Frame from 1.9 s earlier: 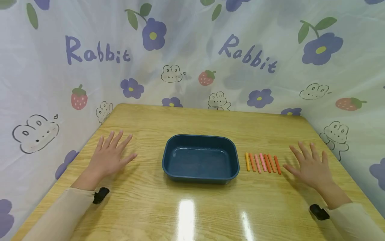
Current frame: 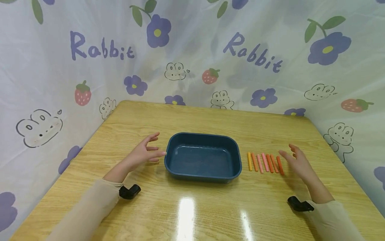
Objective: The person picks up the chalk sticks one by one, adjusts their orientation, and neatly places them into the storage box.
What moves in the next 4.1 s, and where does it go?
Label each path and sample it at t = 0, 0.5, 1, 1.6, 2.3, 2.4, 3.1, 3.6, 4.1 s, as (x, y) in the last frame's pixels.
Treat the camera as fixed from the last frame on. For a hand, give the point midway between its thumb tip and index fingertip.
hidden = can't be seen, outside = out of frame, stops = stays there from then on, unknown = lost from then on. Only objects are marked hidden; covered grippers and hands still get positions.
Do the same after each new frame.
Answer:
orange chalk stick: (280, 165) (280, 165) (280, 165) (279, 166) (279, 165) (279, 165) (277, 155) (272, 153) (265, 148)
left hand: (155, 143) (158, 145) (161, 147) stops
right hand: (281, 147) (280, 150) (273, 160) (273, 165) (273, 164) (273, 163) (272, 153) (266, 150) (259, 146)

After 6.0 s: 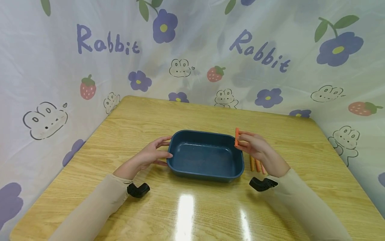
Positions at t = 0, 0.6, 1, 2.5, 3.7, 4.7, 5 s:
orange chalk stick: (236, 137) (227, 134) (219, 133) (191, 142) (181, 151) (191, 153) (191, 153)
right hand: (233, 135) (223, 132) (215, 130) (185, 142) (179, 148) (186, 135) (195, 132)

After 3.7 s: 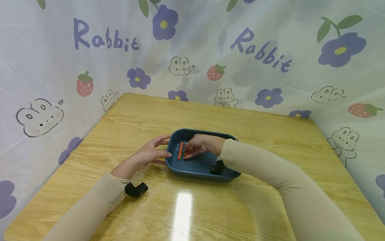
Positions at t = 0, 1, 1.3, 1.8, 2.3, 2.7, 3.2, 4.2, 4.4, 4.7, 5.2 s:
orange chalk stick: (180, 151) (190, 153) stops
right hand: (178, 148) (185, 134) (195, 131) (211, 130) (227, 133) (239, 139) (256, 146) (272, 158) stops

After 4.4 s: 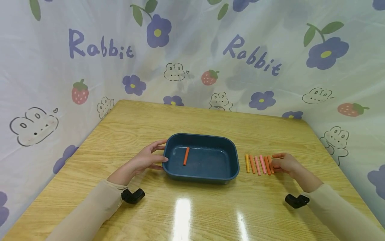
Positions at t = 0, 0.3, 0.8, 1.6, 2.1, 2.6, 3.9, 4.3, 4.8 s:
orange chalk stick: (271, 165) (271, 164) (270, 163) (261, 154) (253, 149) (242, 141) (211, 138) (201, 142) (195, 149)
right hand: (268, 161) (266, 161) (265, 160) (257, 150) (250, 145) (239, 138) (205, 134) (195, 139) (187, 149)

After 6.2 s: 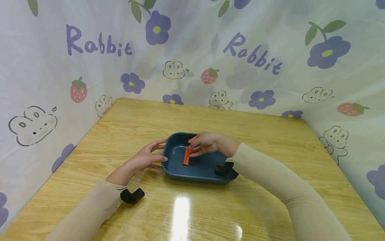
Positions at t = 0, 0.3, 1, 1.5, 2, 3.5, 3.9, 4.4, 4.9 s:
orange chalk stick: (267, 166) (267, 166) (267, 166) (267, 166) (267, 166) (267, 166) (267, 165) (267, 164) (262, 157)
right hand: (182, 146) (184, 141) (211, 138) (233, 141) (253, 147) (263, 162) (260, 162) (260, 159) (258, 151)

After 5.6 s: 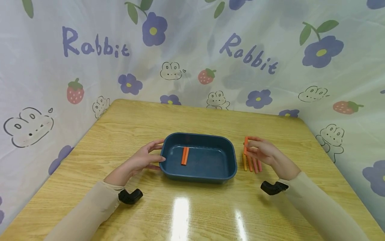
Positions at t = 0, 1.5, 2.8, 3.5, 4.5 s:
orange chalk stick: (245, 146) (214, 139) (193, 148) (190, 155) (188, 157)
right hand: (242, 141) (209, 136) (186, 146) (183, 155) (184, 145)

